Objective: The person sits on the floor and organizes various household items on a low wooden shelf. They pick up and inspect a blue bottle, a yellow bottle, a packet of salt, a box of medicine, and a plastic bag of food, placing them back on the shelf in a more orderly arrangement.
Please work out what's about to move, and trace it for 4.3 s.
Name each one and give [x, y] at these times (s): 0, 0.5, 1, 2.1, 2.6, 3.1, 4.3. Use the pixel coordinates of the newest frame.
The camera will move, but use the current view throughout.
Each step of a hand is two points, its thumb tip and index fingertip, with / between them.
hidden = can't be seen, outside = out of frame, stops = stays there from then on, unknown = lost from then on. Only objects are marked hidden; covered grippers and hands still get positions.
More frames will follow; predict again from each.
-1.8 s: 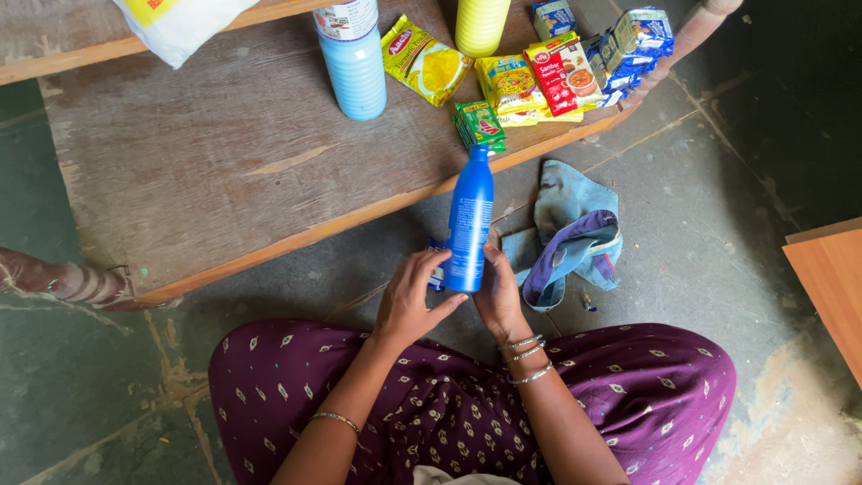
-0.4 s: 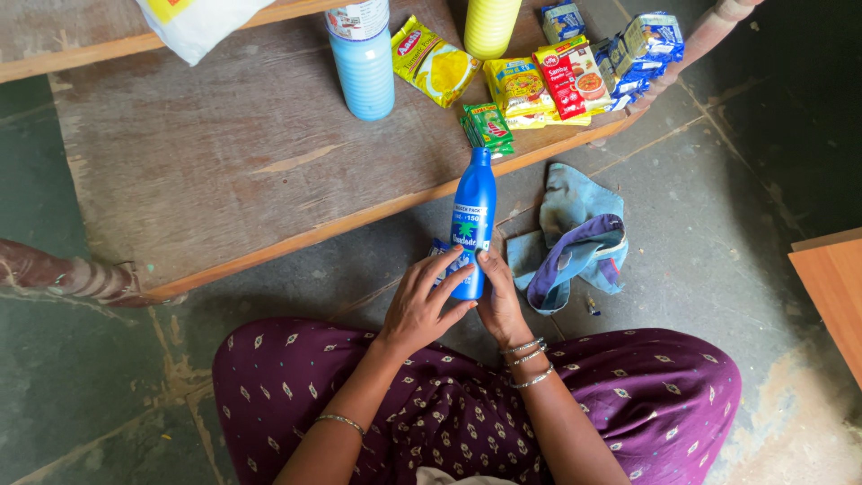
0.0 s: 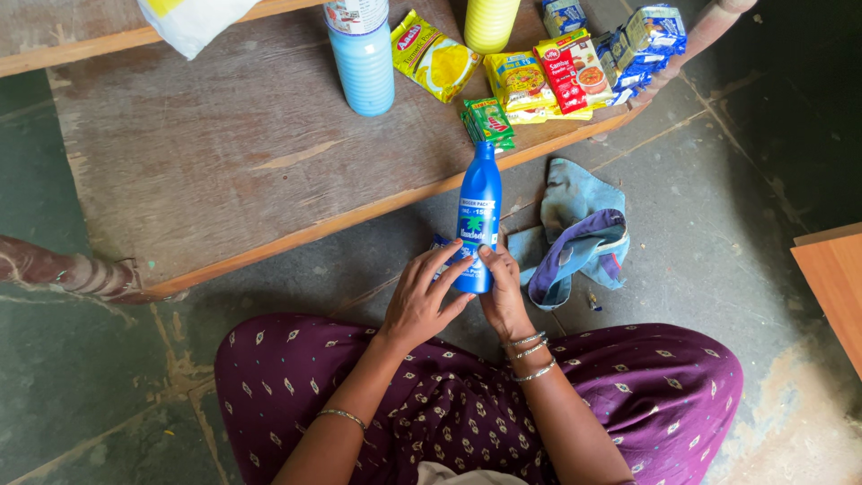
dark blue coconut oil bottle: [478, 220] [469, 207] [460, 121] [403, 69] stops
left hand: [472, 296]/[469, 257] [454, 277]/[443, 233] [397, 234]/[360, 196] [404, 249]/[375, 207] [409, 260]/[400, 215] [433, 286]/[428, 243] [430, 288]/[429, 253]
right hand: [486, 248]/[471, 241] [469, 241]/[469, 218] [435, 166]/[473, 135] [409, 148]/[447, 104] [455, 245]/[476, 209] [451, 268]/[453, 263] [445, 267]/[447, 260]

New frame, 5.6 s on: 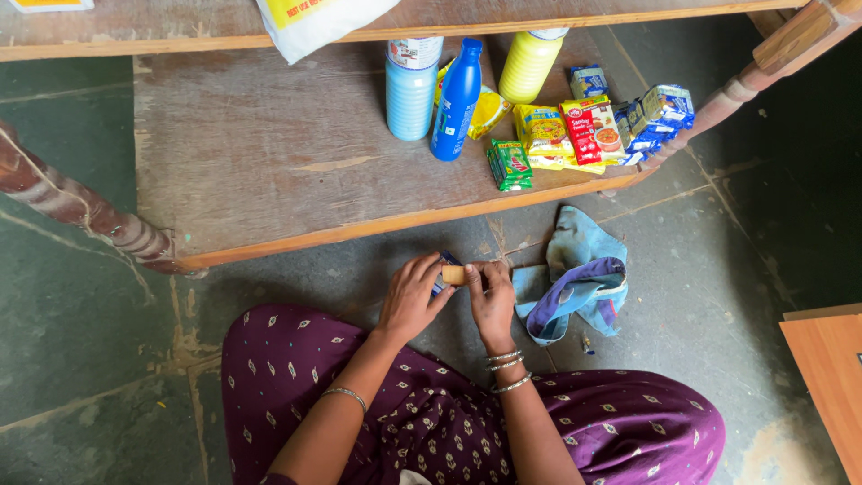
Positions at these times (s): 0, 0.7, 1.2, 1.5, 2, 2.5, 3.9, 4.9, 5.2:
small blue biscuit packet: [446, 272] [446, 274] [445, 277] [445, 278] [435, 292] stops
golden biscuit: [454, 275] [450, 276] [447, 273] [442, 273] [435, 266] hidden hidden hidden hidden
yellow MPRV salt packet: [321, 20] [321, 20] [321, 20] [321, 20] [321, 20] [321, 20] outside outside outside
left hand: [451, 289]/[440, 263] [446, 276]/[434, 273] [442, 273]/[432, 269] [443, 277]/[434, 264] [434, 267]/[428, 261] [509, 327]/[487, 287] [348, 8]/outside [350, 31]/outside [356, 28]/outside
right hand: [468, 267]/[472, 269] [466, 268]/[467, 267] [462, 270]/[464, 265] [458, 272]/[459, 267] [468, 268]/[465, 264] [472, 270]/[467, 265] [353, 64]/outside outside outside

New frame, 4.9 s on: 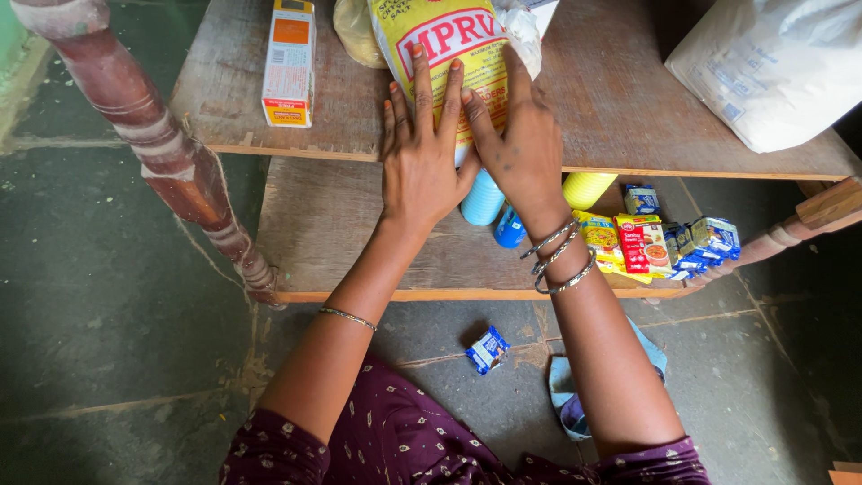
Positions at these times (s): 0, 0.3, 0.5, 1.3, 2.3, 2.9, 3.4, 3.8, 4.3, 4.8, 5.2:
yellow MPRV salt packet: [444, 62] [443, 62] [445, 62] [446, 88] [444, 91] [444, 94] [440, 120] [444, 157] [442, 221] [457, 276] [446, 297]
left hand: [476, 140]/[454, 61] [481, 138]/[446, 61] [478, 138]/[437, 57] [434, 95]/[373, 48] [411, 76]/[388, 65] [420, 101]/[398, 71] [440, 155]/[402, 107] [442, 161]/[367, 122] [457, 216]/[384, 174] [468, 279]/[405, 228] [454, 287]/[403, 251]
right hand: [469, 99]/[512, 48] [462, 106]/[511, 51] [465, 108]/[508, 52] [468, 127]/[507, 75] [408, 183]/[508, 82] [432, 173]/[493, 83] [430, 172]/[493, 104] [436, 216]/[498, 155] [443, 284]/[497, 231] [444, 339]/[496, 294] [441, 357]/[485, 304]

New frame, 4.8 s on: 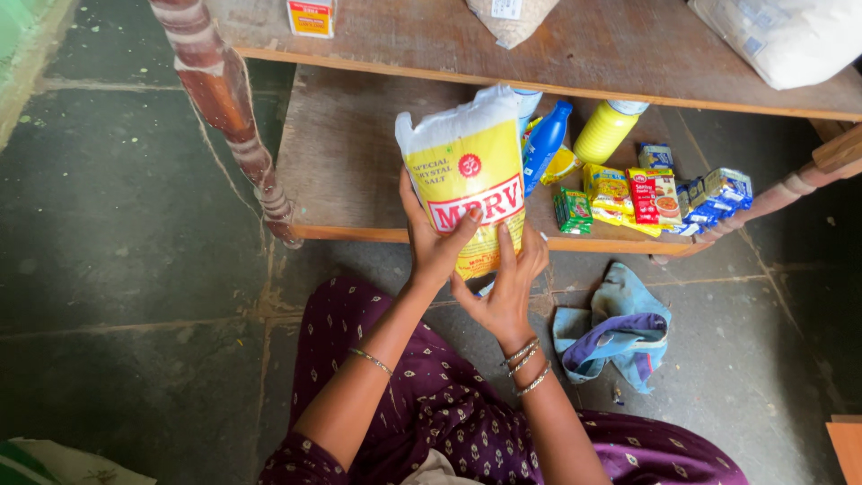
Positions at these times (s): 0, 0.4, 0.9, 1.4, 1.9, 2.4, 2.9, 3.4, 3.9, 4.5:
yellow MPRV salt packet: [467, 189] [455, 218] [421, 196] [407, 161] [409, 141] [407, 144] [415, 161] stops
small knotted white plastic bag: [512, 16] [512, 16] [512, 16] [512, 16] [512, 16] [512, 16] [512, 16] [512, 16] [512, 16] outside
left hand: [477, 212]/[416, 162] [462, 226]/[413, 192] [430, 187]/[383, 172] [411, 184]/[383, 154] [409, 171]/[389, 138] [404, 173]/[397, 144] [409, 205]/[391, 185] [533, 106]/[541, 57] [506, 17]/outside [486, 41]/outside
right hand: [451, 274]/[505, 225] [447, 295]/[492, 241] [423, 259]/[455, 199] [418, 220]/[419, 179] [427, 209]/[421, 169] [425, 210]/[417, 172] [434, 242]/[421, 210] [555, 113]/[559, 88] [542, 3]/outside [513, 35]/outside

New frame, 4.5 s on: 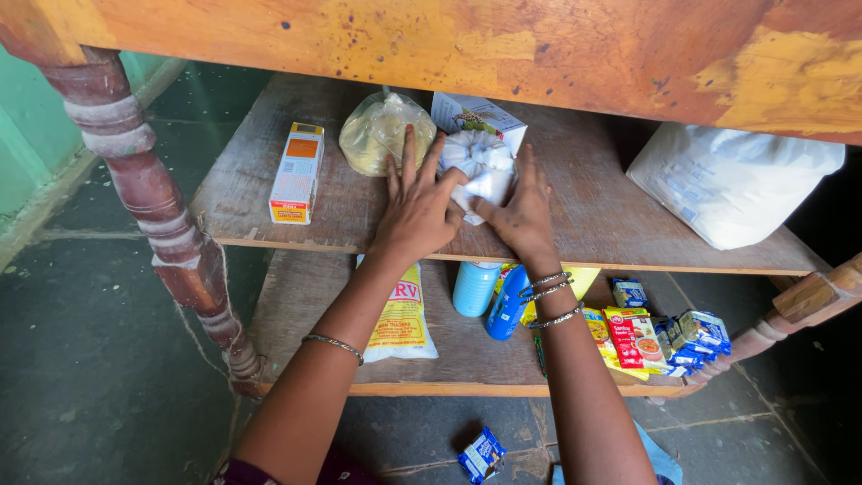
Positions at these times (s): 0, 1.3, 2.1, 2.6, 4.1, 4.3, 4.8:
small knotted white plastic bag: [477, 172] [486, 169] [482, 170] [485, 176] [496, 196] [491, 202] [488, 203]
left hand: [451, 214]/[460, 182] [460, 218]/[458, 154] [457, 218]/[461, 184] [453, 217]/[455, 145] [477, 194]/[445, 163] [484, 204]/[451, 155] [484, 199]/[453, 172]
right hand: [476, 204]/[534, 146] [487, 193]/[525, 184] [503, 186]/[521, 181] [476, 191]/[534, 157] [530, 176]/[516, 180] [523, 180]/[507, 184] [517, 179]/[508, 188]

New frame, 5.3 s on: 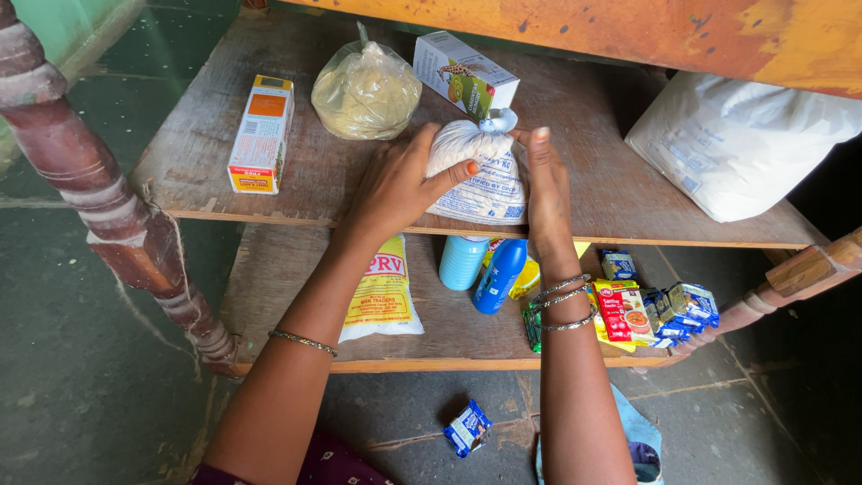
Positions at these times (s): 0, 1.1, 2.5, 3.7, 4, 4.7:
small knotted white plastic bag: [478, 172] [479, 176] [495, 352] [449, 285] [426, 276] [426, 274]
left hand: [477, 166]/[441, 130] [458, 145]/[446, 144] [489, 335]/[472, 306] [413, 344]/[398, 314] stops
right hand: [539, 134]/[505, 141] [519, 138]/[500, 152] [544, 312]/[523, 316] [446, 298]/[470, 283] [420, 303]/[442, 283] [435, 326]/[433, 297]

